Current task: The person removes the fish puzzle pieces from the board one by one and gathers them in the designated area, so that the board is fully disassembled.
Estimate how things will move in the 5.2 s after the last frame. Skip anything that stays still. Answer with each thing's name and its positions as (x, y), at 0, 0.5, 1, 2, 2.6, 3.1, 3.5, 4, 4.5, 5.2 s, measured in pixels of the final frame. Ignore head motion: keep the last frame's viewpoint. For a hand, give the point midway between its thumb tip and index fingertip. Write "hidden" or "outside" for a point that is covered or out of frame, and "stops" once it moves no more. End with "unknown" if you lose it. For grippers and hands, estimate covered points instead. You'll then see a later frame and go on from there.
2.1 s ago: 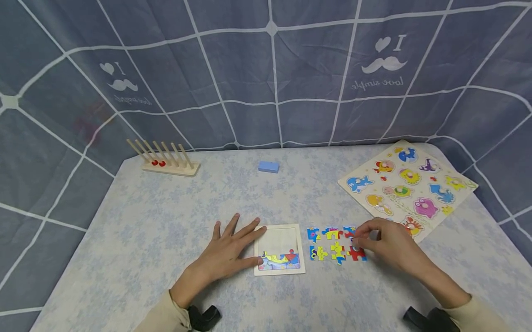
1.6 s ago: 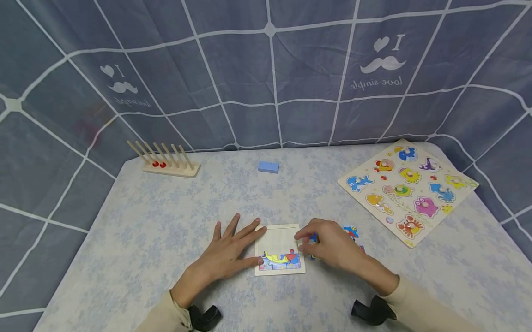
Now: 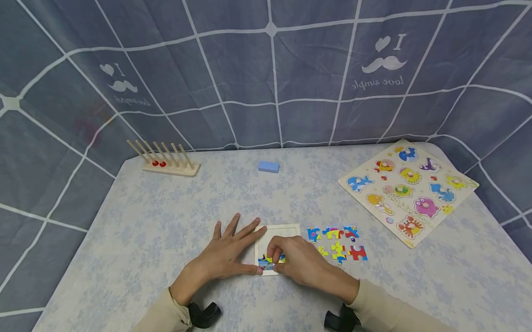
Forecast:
blue and yellow corner puzzle piece with a red spot: (265, 263) (266, 275) (259, 270) (273, 241) (313, 244) (322, 268) (320, 275) stops
right hand: (269, 267) (269, 275) (262, 273) (275, 240) (313, 243) (323, 267) (321, 274) (322, 269) (293, 257) (283, 263)

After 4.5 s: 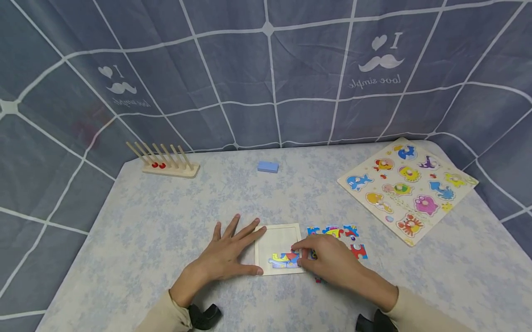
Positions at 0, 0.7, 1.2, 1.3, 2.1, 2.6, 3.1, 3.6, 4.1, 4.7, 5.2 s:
blue and yellow edge puzzle piece: (280, 261) (279, 262) (279, 262) (279, 262) (275, 269) (278, 276) (301, 258) (336, 255) (342, 272) stops
right hand: (293, 257) (283, 262) (284, 262) (284, 262) (278, 272) (279, 279) (304, 258) (335, 254) (341, 269) (345, 271) (326, 260)

